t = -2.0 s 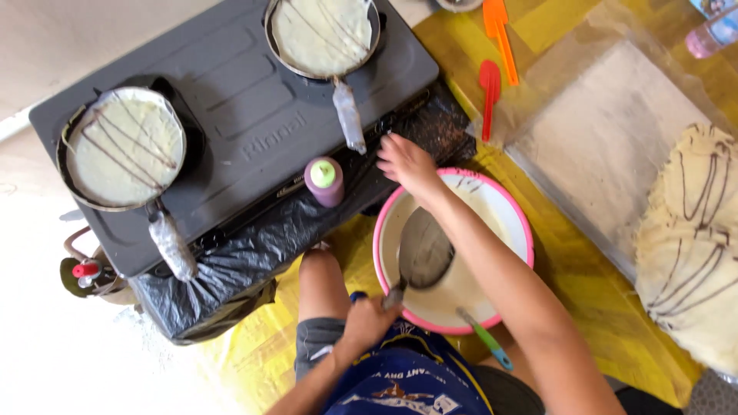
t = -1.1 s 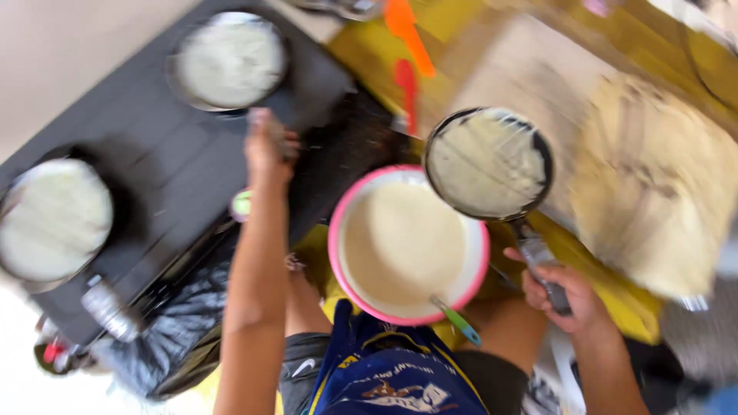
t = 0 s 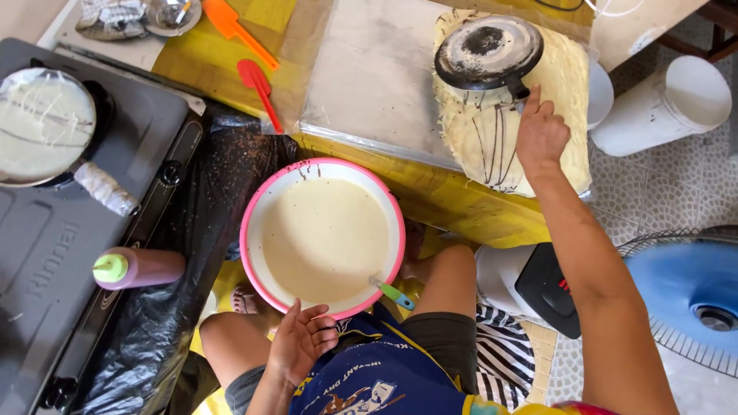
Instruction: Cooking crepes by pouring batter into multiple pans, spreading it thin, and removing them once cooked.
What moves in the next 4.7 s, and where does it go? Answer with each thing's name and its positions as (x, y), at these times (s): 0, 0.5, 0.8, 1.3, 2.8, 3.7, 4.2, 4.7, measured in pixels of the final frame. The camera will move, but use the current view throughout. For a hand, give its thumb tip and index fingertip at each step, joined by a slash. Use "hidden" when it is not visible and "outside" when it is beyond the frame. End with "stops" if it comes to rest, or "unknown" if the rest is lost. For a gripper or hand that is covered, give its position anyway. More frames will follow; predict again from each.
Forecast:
small frying pan with wrapped handle: (488, 53) (409, 37) (242, 107) (41, 367) (155, 286) (258, 263) (277, 237) (258, 230)
purple squeeze bottle with green cap: (140, 267) (140, 267) (140, 267) (146, 262) (263, 223) (135, 265) stops
ladle with green handle: (389, 290) (389, 290) (389, 290) (389, 290) (389, 290) (382, 264) (379, 247) (317, 237)
left hand: (295, 300)/(327, 310) (325, 319)/(337, 326) (307, 296)/(300, 269) outside (227, 383)/(236, 394) (272, 347)/(270, 381) (267, 310)/(255, 328) (266, 294)/(272, 313)
right hand: (535, 124)/(538, 85) (504, 49)/(493, 24) (346, 199)/(354, 193) (161, 302)/(168, 236) (246, 246)/(258, 201) (404, 260)/(407, 262) (433, 249)/(435, 237) (399, 251)/(384, 232)

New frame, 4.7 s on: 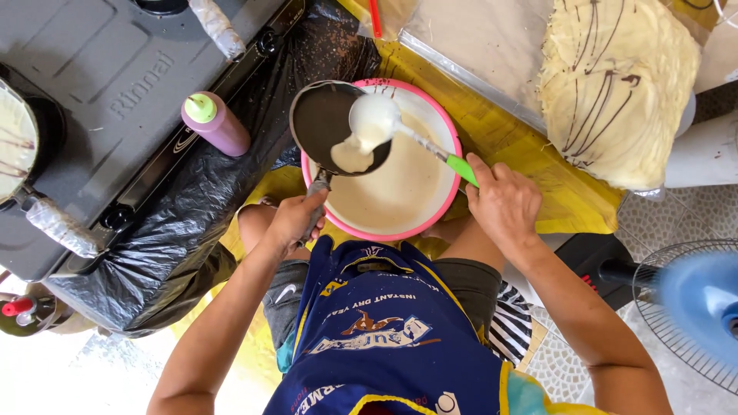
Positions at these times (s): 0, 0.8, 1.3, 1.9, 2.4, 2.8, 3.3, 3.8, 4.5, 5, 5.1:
small frying pan with wrapped handle: (339, 128) (383, 120) (407, 158) (398, 153) (388, 156) (383, 166) (371, 160) (351, 111) outside outside outside
small frying pan with wrapped handle: (12, 141) (12, 141) (12, 141) (12, 141) (12, 141) (12, 141) (12, 141) outside (361, 64) (636, 12) (614, 33)
ladle with green handle: (417, 138) (412, 158) (439, 149) (464, 149) (427, 210) (420, 222) (392, 237) (433, 232) stops
left hand: (326, 193)/(325, 214) (361, 196)/(366, 218) (369, 225)/(360, 239) (357, 228)/(349, 243) (325, 218)/(299, 230) (312, 221)/(308, 231) (329, 227)/(327, 231) (260, 197)/(265, 205) (29, 212)/(75, 215) (181, 266)/(228, 258) (192, 257)/(237, 257)
right hand: (476, 185)/(471, 160) (471, 206)/(466, 181) (475, 203)/(481, 180) (497, 205)/(505, 188) (454, 235)/(451, 222) (439, 242)/(434, 229) (364, 247)/(366, 226) (9, 190)/(25, 213) (436, 174)/(399, 156) (614, 129)/(647, 91) (624, 133)/(654, 90)

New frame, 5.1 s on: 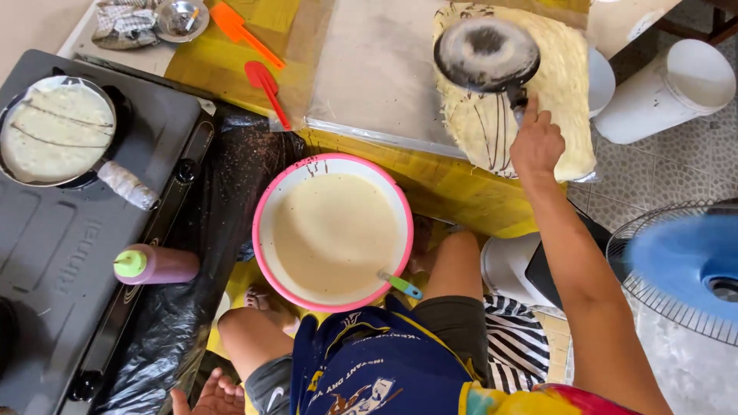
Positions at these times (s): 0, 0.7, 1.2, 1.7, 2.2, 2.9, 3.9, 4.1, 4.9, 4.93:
small frying pan with wrapped handle: (487, 54) (435, 52) (227, 138) outside (244, 279) (332, 236) (246, 262) (287, 241) (311, 223) (308, 221)
purple squeeze bottle with green cap: (156, 264) (156, 264) (156, 264) (154, 269) (309, 285) (393, 271) (150, 266) stops
ladle with green handle: (397, 282) (397, 282) (397, 282) (397, 282) (397, 282) (397, 282) (373, 280) (385, 262) (339, 254) (335, 255)
left hand: (169, 391)/(217, 372) (271, 334)/(290, 344) (306, 296)/(287, 267) outside (269, 372)/(272, 401) (329, 330)/(327, 344) (265, 369)/(259, 386) (288, 337)/(280, 361) (290, 294)/(295, 313) (289, 293)/(294, 313)
right hand: (529, 137)/(536, 94) (512, 60)/(498, 24) (314, 228)/(320, 246) (166, 304)/(174, 235) (288, 320)/(290, 265) (371, 290)/(387, 247) (390, 274)/(390, 271) (408, 259)/(413, 264) (427, 263)/(408, 239) (424, 263)/(405, 240)

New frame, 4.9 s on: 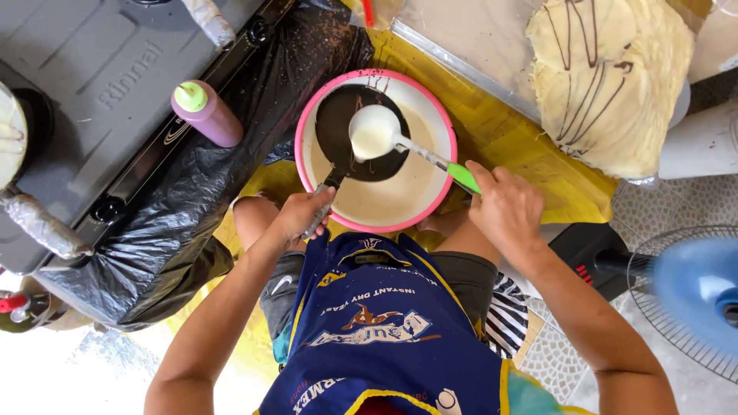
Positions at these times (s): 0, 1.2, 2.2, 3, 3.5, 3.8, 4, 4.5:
small frying pan with wrapped handle: (361, 133) (383, 145) (413, 147) (406, 138) (360, 151) (359, 128) (371, 122) (364, 142)
ladle with green handle: (419, 150) (420, 131) (444, 130) (465, 138) (466, 136) (421, 195) (413, 205) (417, 210)
left hand: (333, 189)/(329, 211) (350, 182)/(351, 208) (378, 238)/(378, 252) (368, 233)/(364, 246) (333, 221)/(315, 232) (319, 211)/(283, 221) (317, 206)/(289, 217) (312, 205)/(299, 215)
right hand: (483, 198)/(473, 169) (475, 192)/(470, 160) (507, 192)/(500, 162) (526, 196)/(523, 175) (502, 193)/(510, 167) (452, 225)/(444, 208) (436, 232)/(429, 215) (434, 183)/(437, 195)

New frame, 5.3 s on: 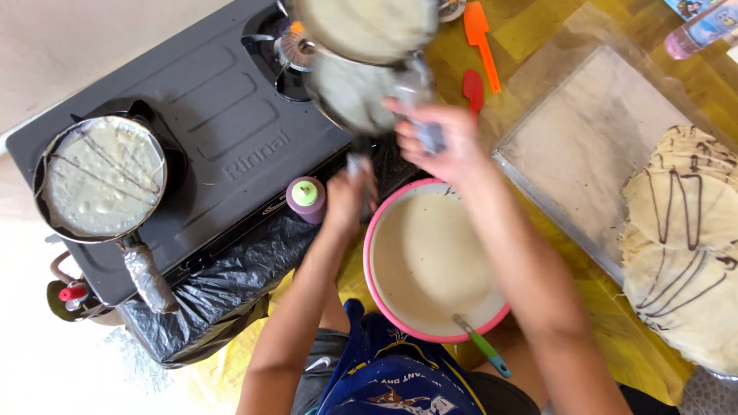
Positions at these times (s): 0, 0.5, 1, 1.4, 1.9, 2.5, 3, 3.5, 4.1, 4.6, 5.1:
small frying pan with wrapped handle: (367, 21) (573, 214) (730, 220) outside (369, 179) (215, 261) (430, 283) (427, 257) (144, 243) (331, 191) (552, 284)
small frying pan with wrapped handle: (367, 92) (302, 44) (312, 57) stops
purple squeeze bottle with green cap: (307, 199) (307, 199) (307, 199) (307, 199) (315, 201) (324, 202) (469, 278) (521, 305) (316, 193) stops
red spatula: (474, 92) (474, 92) (474, 92) (474, 92) (474, 92) (474, 92) (474, 92) (474, 92) (474, 92) (463, 101) (607, 382)
left hand: (366, 167)/(371, 185) (325, 104)/(342, 120) (400, 285)/(408, 311) (404, 297)/(412, 313) (434, 328)/(421, 295) (266, 366)/(259, 381) (398, 356)/(386, 362) (389, 347)/(380, 352) (236, 353)/(210, 350) (328, 313)/(301, 313) (469, 353)/(449, 344)
right hand: (409, 114)/(391, 108) (587, 347)/(556, 309) (699, 323)/outside (736, 319)/outside (432, 276)/(404, 293) (305, 216)/(339, 182) (465, 315)/(478, 271) (493, 313)/(521, 275) (335, 218)/(343, 176) (468, 131)/(473, 114) (591, 398)/(602, 381)

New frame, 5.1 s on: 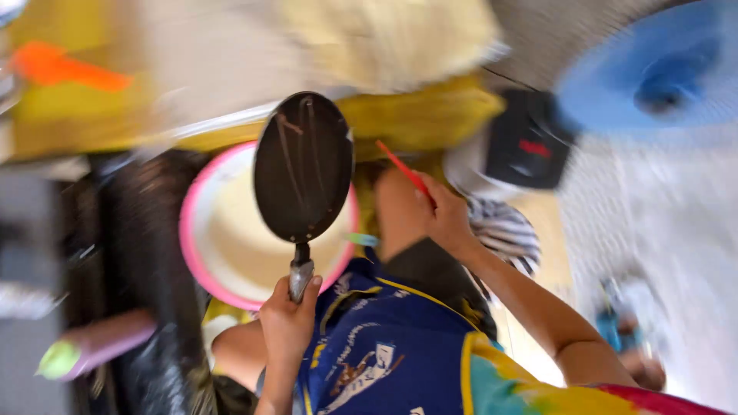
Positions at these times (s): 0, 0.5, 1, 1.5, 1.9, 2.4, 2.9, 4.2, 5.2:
small frying pan with wrapped handle: (303, 167) (483, 215) (500, 219) (503, 220) (494, 222) (504, 219) (232, 222) (225, 272) (199, 264)
ladle with green handle: (361, 239) (361, 239) (361, 239) (361, 239) (361, 239) (361, 239) (361, 239) (313, 202) (201, 243)
red spatula: (407, 174) (528, 246) (514, 254) (525, 250) (524, 249) (555, 244) (318, 133) hidden hidden
left hand: (314, 282)/(302, 291) (442, 287)/(410, 293) (458, 286)/(427, 288) (458, 287)/(425, 291) (452, 287)/(423, 294) (452, 290)/(439, 302) (287, 348)/(297, 351) (264, 345)/(268, 370) (232, 331)/(257, 339)
right hand: (418, 193)/(415, 172) (517, 268)/(519, 258) (518, 277)/(520, 267) (522, 277)/(524, 265) (517, 274)/(519, 263) (538, 268)/(539, 258) (354, 165)/(341, 153) (364, 177)/(359, 175) (322, 210)/(289, 203)

